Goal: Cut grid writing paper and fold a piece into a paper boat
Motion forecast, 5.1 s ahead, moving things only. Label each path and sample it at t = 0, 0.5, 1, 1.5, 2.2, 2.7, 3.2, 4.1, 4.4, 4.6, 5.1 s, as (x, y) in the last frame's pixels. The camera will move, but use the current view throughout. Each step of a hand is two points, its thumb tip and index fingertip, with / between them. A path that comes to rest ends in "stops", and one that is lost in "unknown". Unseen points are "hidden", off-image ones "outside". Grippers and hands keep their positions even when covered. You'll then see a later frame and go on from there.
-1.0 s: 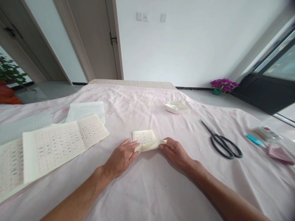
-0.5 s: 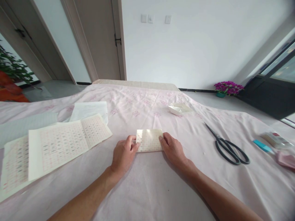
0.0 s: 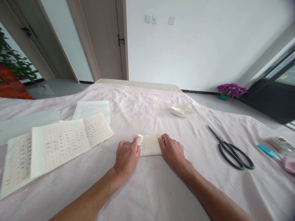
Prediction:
small folded cream grid paper: (150, 145) (150, 148) (150, 149) (150, 149) (153, 149) (154, 150) (157, 147) (145, 150) (149, 149) stops
left hand: (138, 146)/(140, 138) (137, 150)/(141, 145) (136, 152)/(141, 143) (135, 153)/(139, 143) (145, 155)/(150, 145) (149, 156)/(150, 143) (147, 156)/(151, 143) (132, 157)/(136, 144) (146, 153)/(145, 142) (150, 154)/(149, 140) (137, 148)/(136, 142)
right hand: (161, 139)/(162, 142) (162, 144)/(163, 147) (160, 143)/(163, 147) (161, 143)/(164, 147) (163, 141)/(165, 146) (160, 138)/(158, 136) (140, 147)/(142, 134) unknown

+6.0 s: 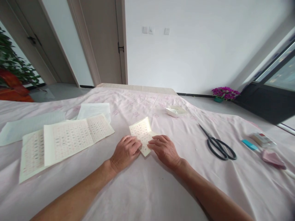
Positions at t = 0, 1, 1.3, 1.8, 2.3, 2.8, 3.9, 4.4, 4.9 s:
left hand: (139, 148)/(141, 146) (132, 148)/(139, 144) (131, 148)/(138, 144) (129, 150)/(138, 144) (129, 151)/(137, 143) (130, 150)/(137, 143) (134, 151)/(141, 142) (136, 151)/(142, 144) (136, 153)/(144, 145)
right hand: (151, 149)/(147, 149) (148, 138)/(151, 145) (149, 138)/(151, 142) (150, 137)/(151, 140) (150, 137)/(150, 140) (150, 138)/(151, 139) (149, 137)/(150, 136) (148, 146)/(145, 144) (166, 150)/(158, 145)

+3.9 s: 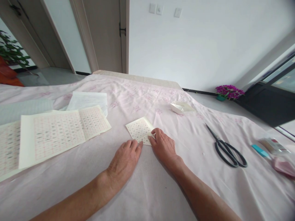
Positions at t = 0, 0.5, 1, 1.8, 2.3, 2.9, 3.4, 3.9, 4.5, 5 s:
small folded cream grid paper: (141, 131) (142, 131) (144, 133) (143, 163) (146, 158) (143, 165) stops
left hand: (134, 153)/(142, 142) (136, 153)/(143, 145) (136, 155)/(146, 146) (131, 160)/(139, 157) (133, 163)/(138, 155) (132, 163)/(138, 153) (132, 163)/(138, 152) (131, 161)/(138, 152) (132, 163)/(138, 154) (132, 162)/(145, 151)
right hand: (152, 136)/(153, 135) (150, 147)/(146, 145) (171, 154)/(162, 147) (144, 153)/(145, 152) (147, 140)/(146, 134) (146, 145)/(140, 144) (144, 148)/(138, 147) (147, 147)/(138, 148) (150, 151)/(144, 149) (150, 153)/(146, 151)

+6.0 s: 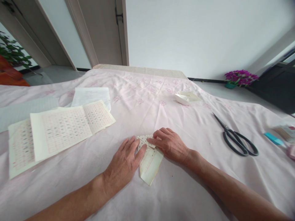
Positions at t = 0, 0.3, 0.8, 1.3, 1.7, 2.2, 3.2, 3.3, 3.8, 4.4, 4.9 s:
small folded cream grid paper: (150, 157) (150, 157) (151, 159) (153, 158) (154, 156) (160, 151) (159, 153) (158, 154) (157, 152) stops
left hand: (137, 155)/(145, 146) (138, 155)/(145, 146) (144, 154)/(148, 151) (148, 164)/(156, 148) (146, 161)/(154, 147) (154, 162)/(152, 156) (148, 157)/(155, 146) (148, 158)/(155, 146) (146, 160)/(156, 147) (147, 160)/(157, 149) (150, 162)/(158, 149)
right hand: (153, 144)/(149, 141) (153, 145)/(149, 142) (156, 147)/(150, 143) (164, 149)/(153, 142) (173, 141)/(165, 132) (176, 154)/(175, 136) (170, 169)/(167, 172) (167, 167)/(170, 172) (165, 160)/(172, 167) (165, 159)/(171, 164) (167, 155)/(171, 159)

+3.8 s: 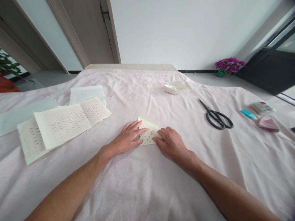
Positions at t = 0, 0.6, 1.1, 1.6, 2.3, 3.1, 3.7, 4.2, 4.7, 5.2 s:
small folded cream grid paper: (149, 133) (149, 133) (150, 132) (150, 131) (155, 133) (148, 125) stops
left hand: (140, 140)/(147, 130) (140, 140)/(148, 130) (143, 141)/(149, 131) (144, 141)/(154, 132) (149, 141)/(154, 129) (146, 132)/(149, 124) (139, 121)/(143, 116) (136, 124)/(137, 126) (148, 134)/(149, 122) (145, 136)/(147, 125)
right hand: (155, 138)/(161, 142) (156, 138)/(160, 141) (157, 135)/(160, 137) (158, 133)/(161, 137) (166, 127)/(163, 123) (153, 118)/(152, 118) (156, 120)/(156, 121) (157, 123)/(155, 123) (160, 128)/(156, 126) (153, 136)/(152, 123)

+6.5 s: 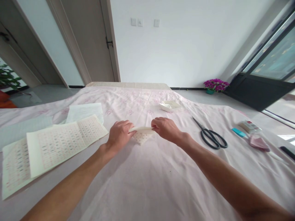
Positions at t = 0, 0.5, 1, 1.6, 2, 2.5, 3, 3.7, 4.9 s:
small folded cream grid paper: (142, 134) (142, 141) (141, 138) (140, 138) (140, 138) (140, 139) (143, 138) (143, 140) (135, 145)
left hand: (135, 132)/(132, 133) (132, 146)/(133, 148) (130, 143)/(131, 146) (128, 144)/(127, 149) (128, 145)/(123, 150) (127, 146)/(124, 147) (134, 151)/(142, 148) (129, 156)/(137, 148) (121, 141)/(119, 145)
right hand: (155, 129)/(153, 129) (153, 145)/(153, 146) (154, 138)/(153, 141) (154, 138)/(153, 138) (154, 138)/(152, 136) (154, 138)/(152, 134) (155, 138)/(155, 131) (149, 158)/(146, 145) (150, 136)/(147, 132)

